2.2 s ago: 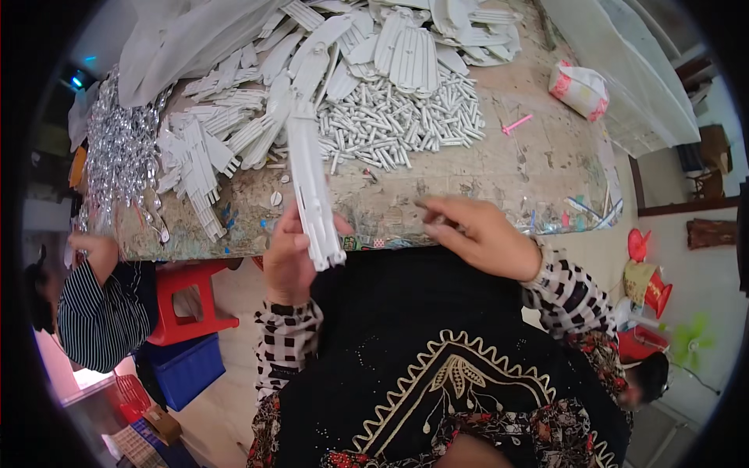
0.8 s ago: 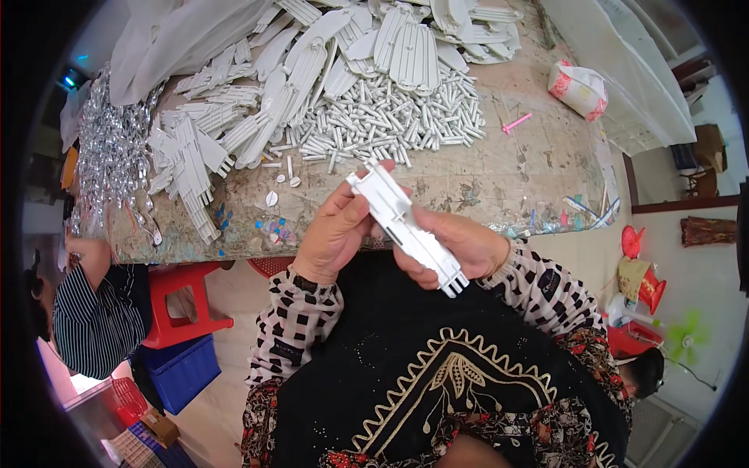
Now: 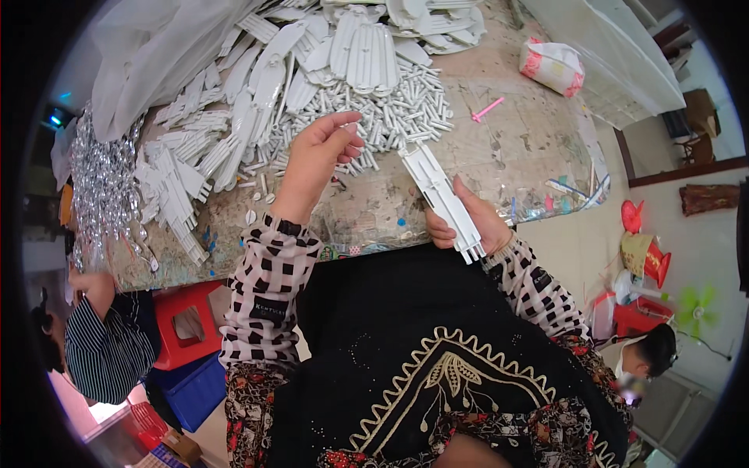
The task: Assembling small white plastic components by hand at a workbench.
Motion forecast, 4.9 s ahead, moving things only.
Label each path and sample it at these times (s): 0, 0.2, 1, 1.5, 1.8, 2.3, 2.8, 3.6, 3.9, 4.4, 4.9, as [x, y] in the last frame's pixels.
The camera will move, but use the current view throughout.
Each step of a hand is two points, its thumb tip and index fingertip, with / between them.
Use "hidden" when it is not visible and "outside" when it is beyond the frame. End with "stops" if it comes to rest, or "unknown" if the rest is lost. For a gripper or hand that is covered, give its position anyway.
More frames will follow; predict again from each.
white slotted plastic bar: [441, 201] [441, 201] [439, 205] [439, 205] [438, 205] [447, 194] [430, 200] [435, 207] [415, 197] [395, 199] [399, 214]
white oval ribbed plastic cover: [364, 56] [364, 56] [364, 56] [370, 42] [372, 55] [403, 196] [416, 212] [422, 216] [400, 196] [388, 203] [421, 210]
left hand: [350, 126]/[359, 116] [356, 131]/[365, 123] [374, 65]/[342, 52] [376, 63]/[342, 54] [368, 72]/[357, 52] [380, 166]/[405, 145] [401, 204]/[394, 152] [431, 235]/[414, 174] [421, 213]/[408, 167] [387, 190]/[384, 155] [397, 206]/[414, 158]
right hand: [456, 174]/[413, 189] [456, 175]/[411, 192] [453, 177]/[406, 197] [453, 178]/[409, 196] [453, 179]/[412, 195] [457, 196]/[443, 161] [435, 230]/[431, 181] [434, 249]/[432, 189] [420, 241]/[431, 178] [416, 232]/[432, 163] [412, 265]/[386, 211]

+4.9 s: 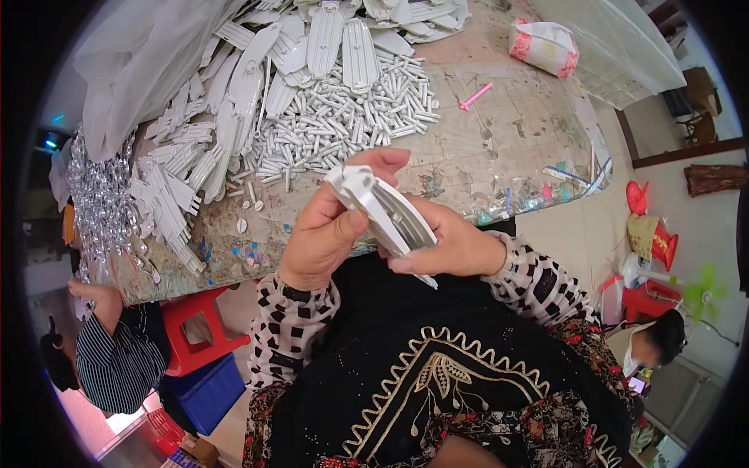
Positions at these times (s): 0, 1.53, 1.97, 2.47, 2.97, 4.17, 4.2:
white slotted plastic bar: [377, 219] [364, 198] [382, 202] [395, 233] [391, 235] [376, 205] [376, 205]
white oval ribbed plastic cover: [398, 214] [380, 196] [389, 209] [398, 248] [398, 246] [385, 210] [385, 210]
left hand: [368, 213]/[388, 158] [356, 174]/[368, 141] [388, 219]/[365, 146] [400, 267]/[394, 228] [397, 262]/[391, 244] [386, 226]/[372, 211] [386, 226]/[371, 211]
right hand: [395, 270]/[367, 214] [377, 248]/[394, 164] [412, 234]/[409, 172] [425, 240]/[426, 223] [419, 236]/[419, 222] [415, 161]/[410, 144] [410, 167]/[406, 151]

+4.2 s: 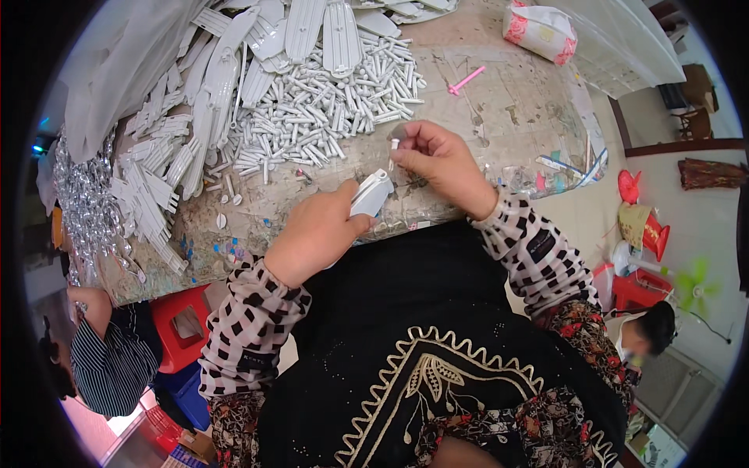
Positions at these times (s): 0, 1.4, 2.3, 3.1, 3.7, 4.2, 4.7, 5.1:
white slotted plastic bar: [359, 197] [376, 208] [453, 176] [581, 153] [477, 224] hidden hidden hidden
white oval ribbed plastic cover: [369, 202] [380, 210] [458, 170] [576, 145] [470, 214] hidden hidden hidden
white oval ribbed plastic cover: [341, 37] [341, 37] [341, 37] [341, 37] [341, 37] [341, 37] [345, 35] [359, 130]
left hand: [370, 219]/[354, 202] [357, 223]/[358, 213] [438, 172]/[438, 161] [404, 187]/[424, 185] [371, 183]/[397, 182] [381, 186]/[396, 187] [405, 202]/[411, 195] [369, 179]/[377, 169]
right hand: [395, 156]/[391, 139] [334, 154]/[353, 162] [471, 223]/[470, 203] [571, 180]/[578, 186] [499, 235]/[493, 242] [515, 30]/[488, 36] [354, 37]/[371, 41] [391, 121]/[407, 126]

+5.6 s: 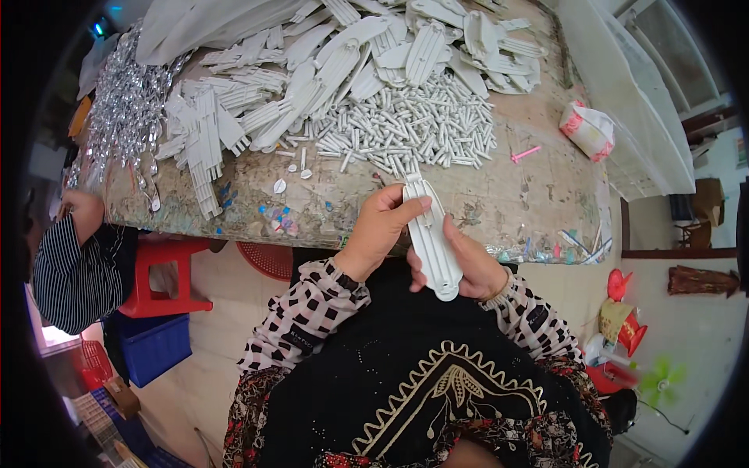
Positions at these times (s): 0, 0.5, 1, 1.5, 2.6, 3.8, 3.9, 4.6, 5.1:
white oval ribbed plastic cover: [431, 234] [459, 220] [459, 221] [459, 220] [520, 194] [458, 228] [462, 232] [447, 221] [453, 221]
white slotted plastic bar: hidden hidden [263, 114] [246, 89] [405, 219] [436, 234] [429, 237] [420, 225] [422, 212]
left hand: [423, 197]/[425, 191] [273, 139]/[265, 128] [260, 127]/[264, 105] [253, 70]/[258, 60] [403, 162]/[445, 181] [437, 236]/[437, 172] [431, 231]/[426, 173] [423, 207]/[428, 175] [435, 202]/[437, 175]
right hand: [453, 213]/[406, 234] [473, 199]/[433, 211] [468, 202]/[432, 215] [466, 205]/[430, 216] [513, 208]/[504, 170] [432, 275]/[451, 206] [439, 278]/[452, 207] [410, 266]/[452, 190] [447, 260]/[485, 182]

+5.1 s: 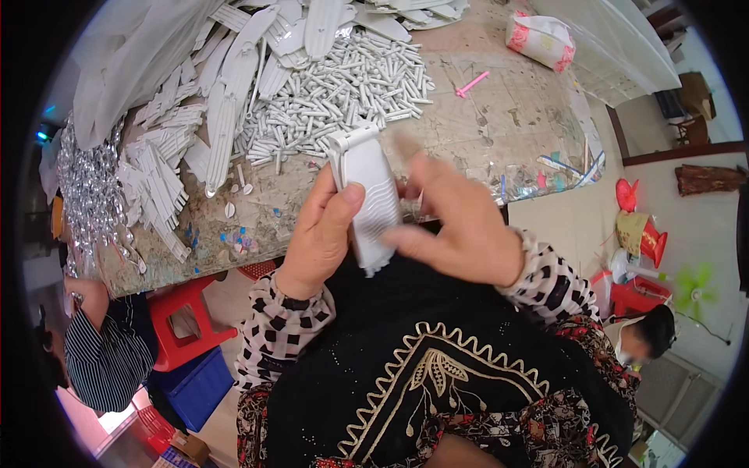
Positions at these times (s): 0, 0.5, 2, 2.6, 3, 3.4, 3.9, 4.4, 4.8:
white oval ribbed plastic cover: [371, 197] [415, 221] [369, 176] [360, 185] [377, 193] [377, 193] [339, 153] [548, 123] [644, 120]
white slotted plastic bar: [349, 193] [400, 209] [365, 169] [358, 180] [374, 186] [373, 185] [337, 165] [549, 131] [644, 129]
left hand: [351, 180]/[359, 145] [428, 251]/[424, 205] [348, 201]/[340, 188] [345, 200]/[341, 188] [360, 218]/[352, 203] [363, 214]/[351, 200] [353, 149]/[348, 129] [416, 167]/[425, 163] [390, 176]/[410, 177]
right hand: [393, 238]/[403, 135] [434, 186]/[426, 169] [398, 156]/[400, 147] [388, 174]/[384, 166] [351, 148]/[364, 143] [342, 137]/[359, 143] [413, 139]/[405, 124] [553, 189]/[554, 173] [630, 182]/[628, 177]

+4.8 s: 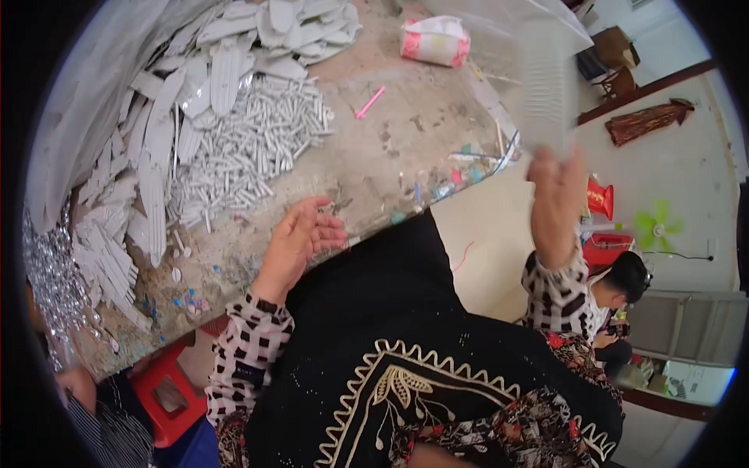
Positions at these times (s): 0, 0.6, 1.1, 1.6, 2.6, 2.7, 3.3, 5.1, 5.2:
white oval ribbed plastic cover: [545, 91] [432, 107] hidden hidden hidden hidden hidden hidden hidden
white slotted plastic bar: [547, 99] [440, 115] hidden hidden hidden hidden hidden hidden hidden
white oval ribbed plastic cover: [282, 16] [282, 16] [282, 16] [280, 15] [307, 39] [316, 28] [283, 214] [325, 207] [325, 206]
left hand: [309, 211]/[330, 207] [272, 204]/[306, 201] [287, 204]/[314, 199] [299, 207]/[322, 197] [291, 205]/[315, 195] [292, 205]/[315, 195] [228, 207]/[284, 199] [144, 193]/[118, 182] [134, 209]/[109, 200]
right hand: [542, 155]/[540, 151] [484, 116]/[472, 133] [340, 74]/[339, 74] [300, 49]/[280, 30] [344, 52]/[350, 50] [349, 49]/[354, 49] [316, 187]/[321, 199] [334, 212]/[322, 210] [333, 212]/[319, 210]

